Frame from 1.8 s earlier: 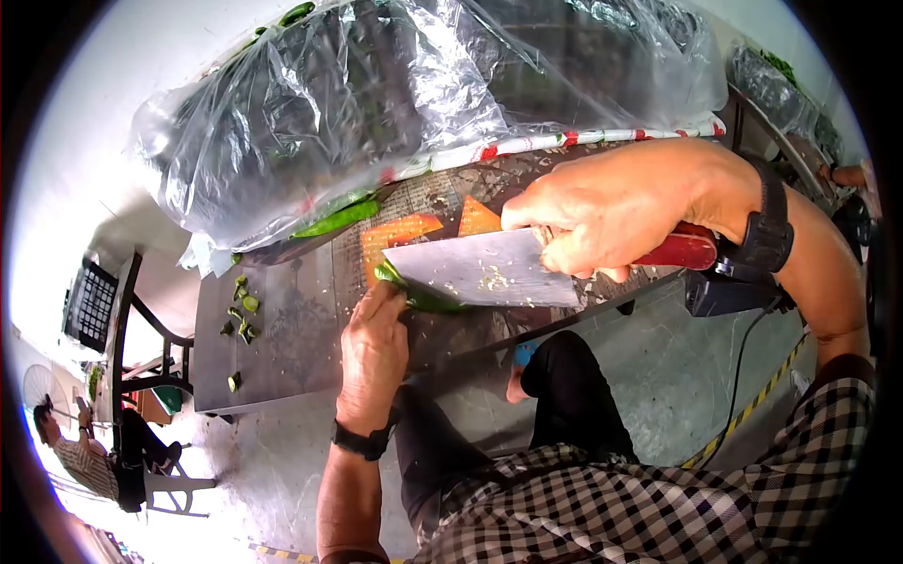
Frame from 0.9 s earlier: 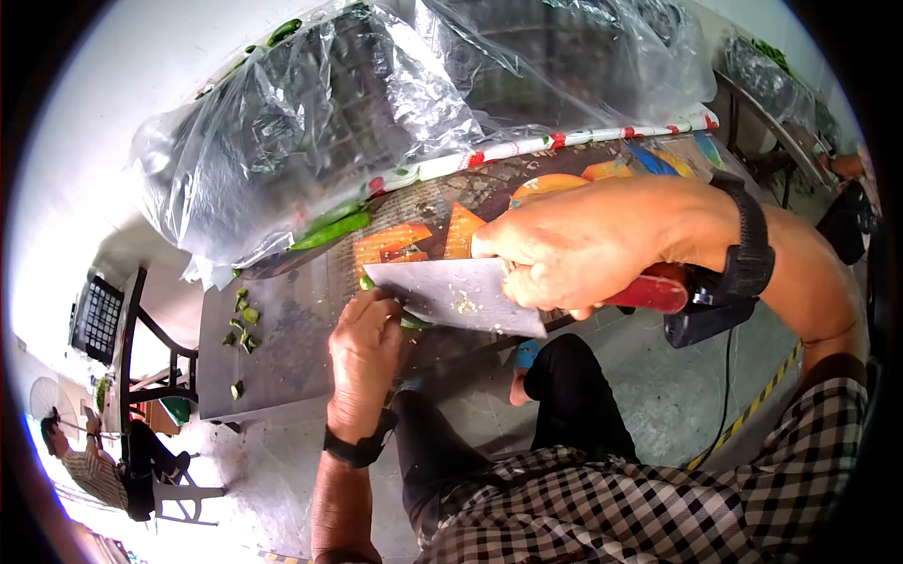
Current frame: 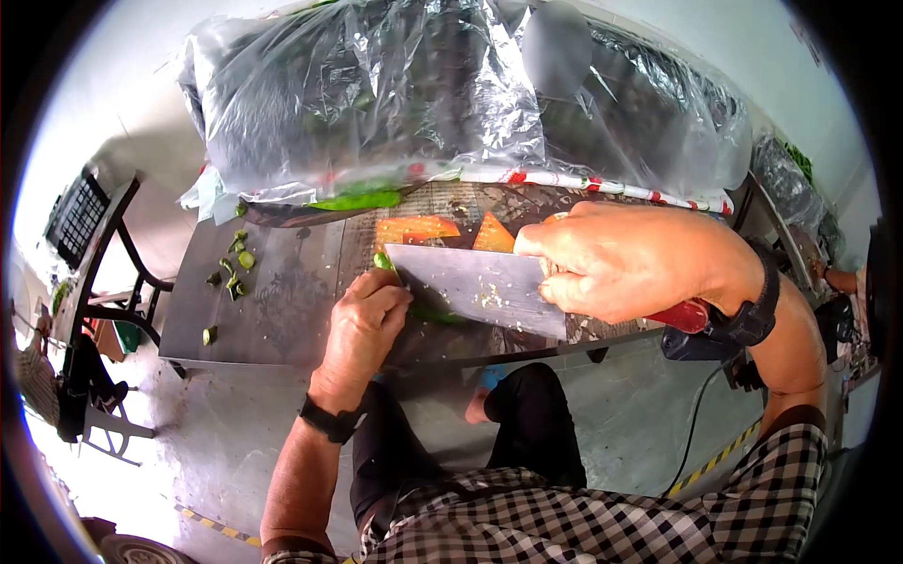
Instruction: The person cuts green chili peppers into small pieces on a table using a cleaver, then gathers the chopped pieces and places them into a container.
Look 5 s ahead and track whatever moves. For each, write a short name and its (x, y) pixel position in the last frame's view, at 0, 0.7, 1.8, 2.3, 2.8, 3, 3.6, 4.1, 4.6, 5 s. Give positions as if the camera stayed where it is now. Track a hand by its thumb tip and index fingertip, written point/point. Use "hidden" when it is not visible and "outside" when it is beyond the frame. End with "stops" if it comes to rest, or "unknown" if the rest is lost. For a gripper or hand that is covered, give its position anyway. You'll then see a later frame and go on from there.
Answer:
steel cleaver with red handle: (501, 289) (505, 282) (505, 285) (508, 290) (519, 295) (530, 296) (548, 295) (593, 283) (581, 288) (546, 268)
green chili pepper: (420, 306) (422, 306) (423, 306) (422, 305) (421, 304) (421, 303) (422, 302) (427, 297) (441, 295) (410, 274)
left hand: (401, 305)/(405, 296) (398, 308)/(405, 299) (398, 307)/(405, 299) (397, 308)/(404, 301) (398, 307)/(405, 301) (397, 305)/(405, 298) (399, 307)/(405, 298) (399, 311)/(409, 296) (414, 302)/(433, 282) (390, 288)/(414, 264)
right hand: (555, 283)/(562, 270) (568, 278)/(560, 260) (584, 292)/(561, 271) (589, 292)/(565, 270) (598, 298)/(576, 274) (609, 300)/(587, 280) (623, 306)/(601, 280) (656, 305)/(646, 283) (644, 306)/(639, 292) (601, 286)/(599, 274)

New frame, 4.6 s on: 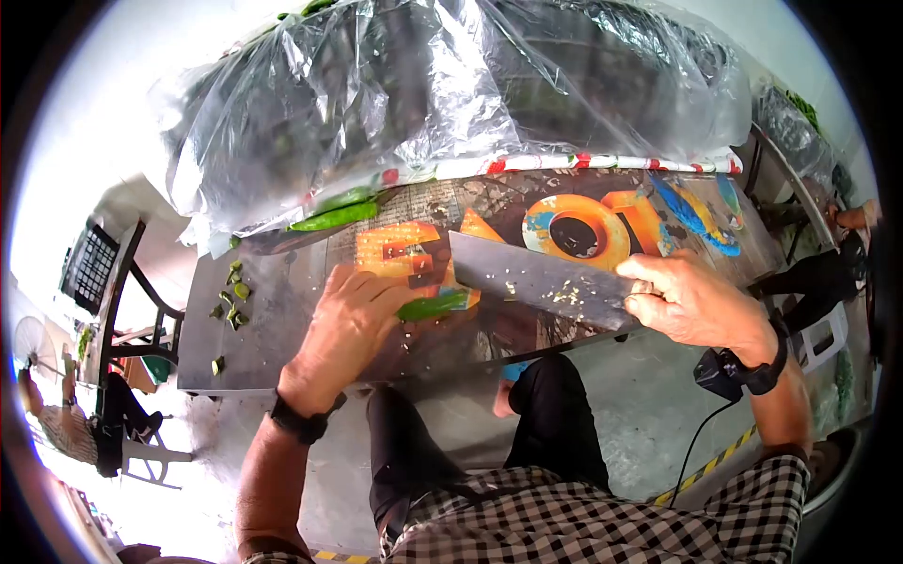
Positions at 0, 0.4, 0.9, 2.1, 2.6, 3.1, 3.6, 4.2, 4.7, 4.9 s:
steel cleaver with red handle: (562, 285) (519, 268) (492, 264) (476, 265) (472, 269) (464, 286) (448, 286) (435, 282) (457, 291) (450, 290)
green chili pepper: (416, 307) (386, 288) (382, 311) (387, 304) (390, 308) (388, 313) (383, 310) stops
left hand: (390, 317)/(406, 296) (368, 305)/(388, 278) (370, 327)/(392, 294) (406, 308)/(417, 286) (411, 307)/(418, 296) (413, 312)/(416, 305) (409, 315)/(411, 311) (409, 314)/(414, 305) (410, 315)/(411, 314) (410, 318)/(409, 317)
right hand: (636, 298)/(630, 283) (585, 280)/(581, 267) (556, 288)/(560, 275) (531, 288)/(542, 275) (524, 287)/(530, 277) (523, 298)/(528, 300) (511, 316)/(517, 304) (490, 309)/(490, 298) (522, 303)/(526, 305) (515, 306)/(520, 304)

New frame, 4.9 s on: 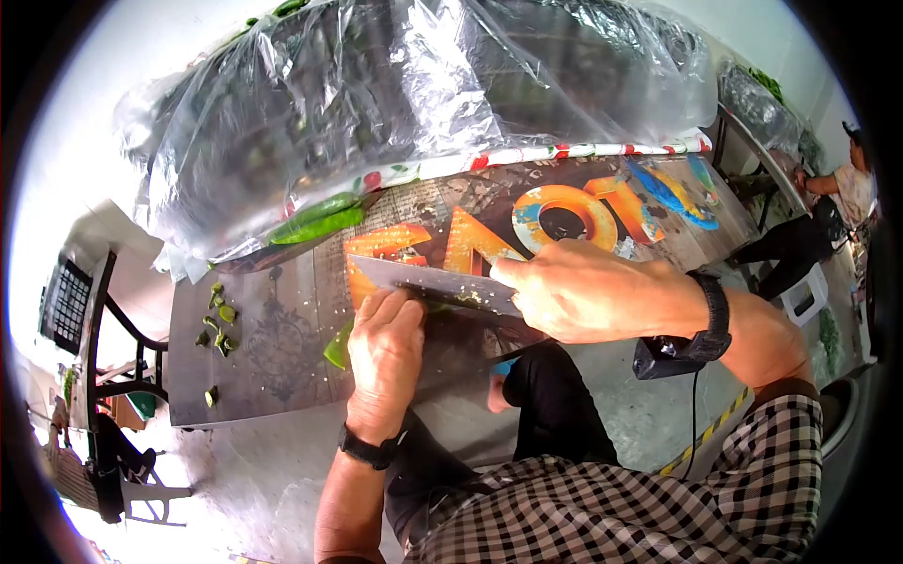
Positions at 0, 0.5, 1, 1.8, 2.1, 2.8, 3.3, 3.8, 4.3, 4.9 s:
steel cleaver with red handle: (460, 289) (401, 277) (459, 275) (454, 291) (418, 284) (453, 283) (396, 279) (452, 274) (439, 288) (415, 282)
left hand: (415, 322)/(415, 321) (414, 321)/(419, 307) (415, 316)/(422, 304) (414, 322)/(415, 316) (417, 317)/(418, 314) (413, 324)/(417, 314) (416, 321)/(419, 313) (417, 319)/(426, 306) (409, 324)/(417, 318) (410, 323)/(418, 316)
right hand: (527, 298)/(531, 295) (466, 297)/(464, 283) (519, 294)/(517, 275) (515, 308)/(519, 303) (475, 305)/(482, 301) (510, 308)/(509, 284) (448, 299)/(453, 290) (506, 292)/(511, 278) (495, 306)/(497, 293) (466, 291)/(466, 290)

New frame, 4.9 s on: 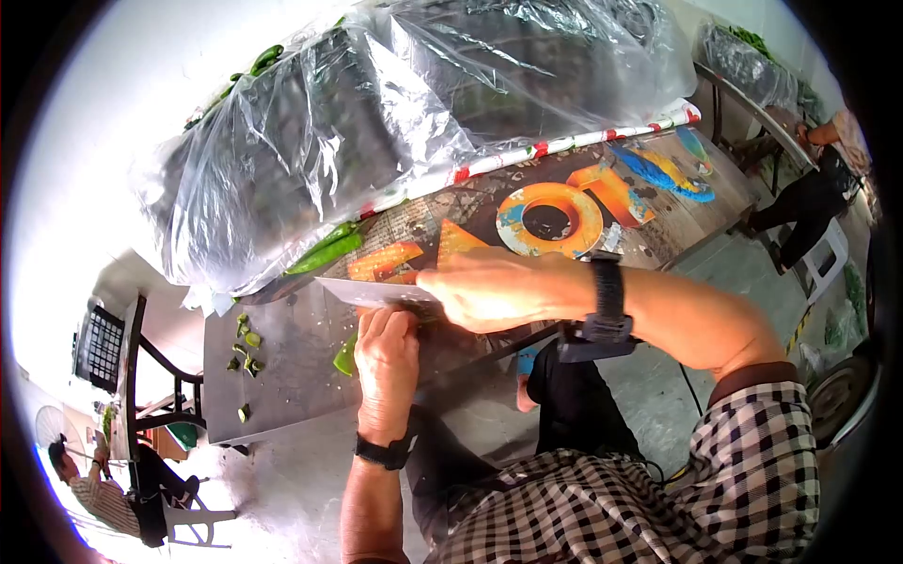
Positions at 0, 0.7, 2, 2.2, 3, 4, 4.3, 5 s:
steel cleaver with red handle: (398, 295) (442, 290) (407, 308) (374, 307) (418, 310) (413, 291) (416, 312) (419, 312)
green chili pepper: (384, 333) (399, 328) (376, 340) (371, 341) stops
left hand: (405, 331)/(410, 324) (399, 338)/(403, 315) (398, 343)/(398, 332) stops
right hand: (443, 297)/(445, 296) (487, 295)/(493, 286) (465, 322)/(471, 312) (430, 321)/(433, 310) (477, 319)/(482, 311) (470, 305)/(473, 292) (479, 327)/(480, 315) (490, 323)/(489, 306)

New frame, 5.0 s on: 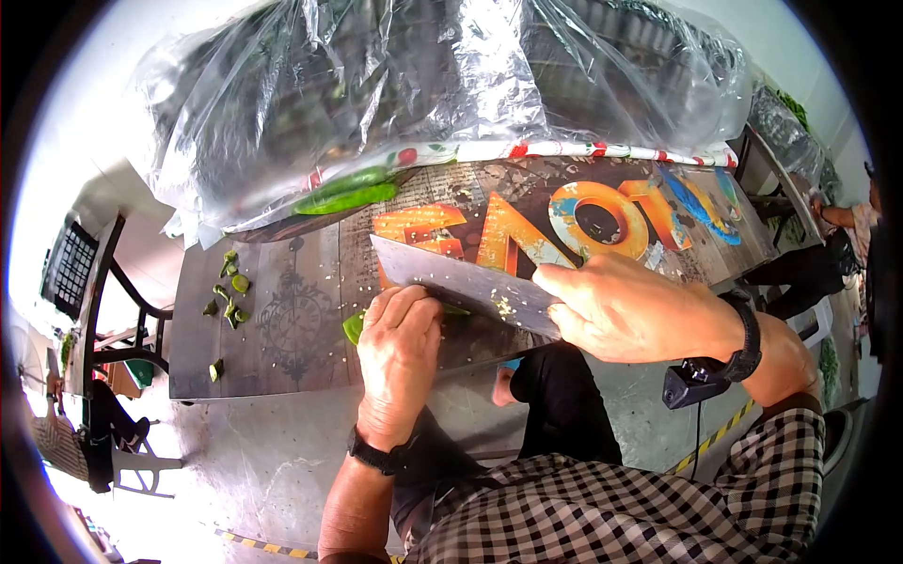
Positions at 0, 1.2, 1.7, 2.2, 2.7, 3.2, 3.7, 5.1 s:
steel cleaver with red handle: (483, 289) (484, 284) (476, 287) (419, 275) (490, 281) (476, 291) (414, 273) (523, 286)
green chili pepper: (398, 316) (403, 314) (399, 315) (395, 316) (399, 318) (395, 316) (394, 318) (433, 305)
right hand: (564, 318)/(566, 299) (553, 308)/(552, 304) (545, 311)/(552, 310) (480, 306)/(489, 296) (552, 309)/(557, 296) (539, 318)/(548, 301) (475, 294)/(482, 292) (581, 299)/(584, 291)

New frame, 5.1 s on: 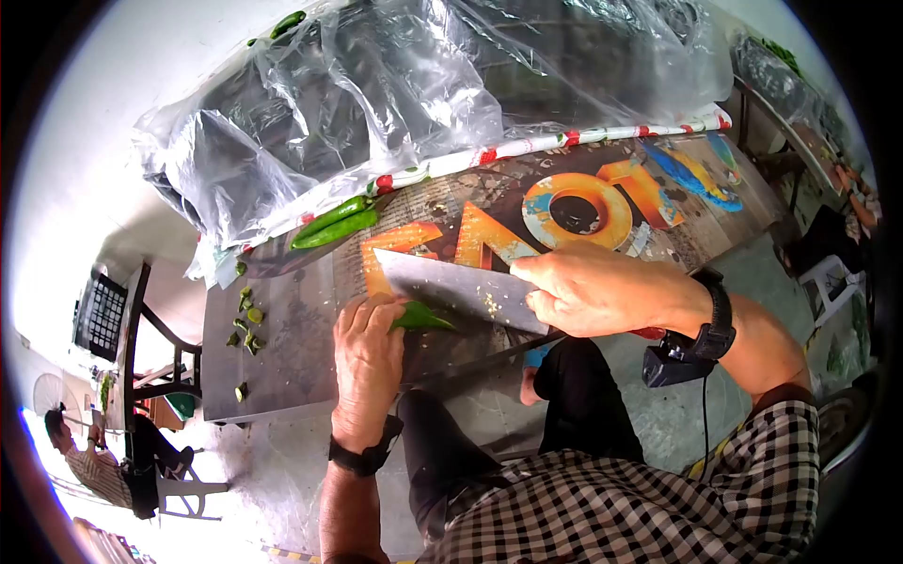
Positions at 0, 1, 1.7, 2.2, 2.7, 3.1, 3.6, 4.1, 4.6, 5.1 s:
steel cleaver with red handle: (480, 292) (457, 296) (447, 305) (410, 302) (442, 296) (446, 310) (411, 302) (439, 301) (443, 305) (424, 302)
left hand: (398, 331)/(399, 308) (413, 330)/(412, 318) stops
right hand: (539, 297)/(544, 288) (522, 308)/(529, 297) (520, 335)/(525, 319) (472, 341)/(480, 323) (503, 323)/(518, 315) (516, 333)/(529, 325) (481, 327)/(496, 317) (503, 311)/(513, 306) (514, 322)/(525, 318) (489, 327)/(495, 313)

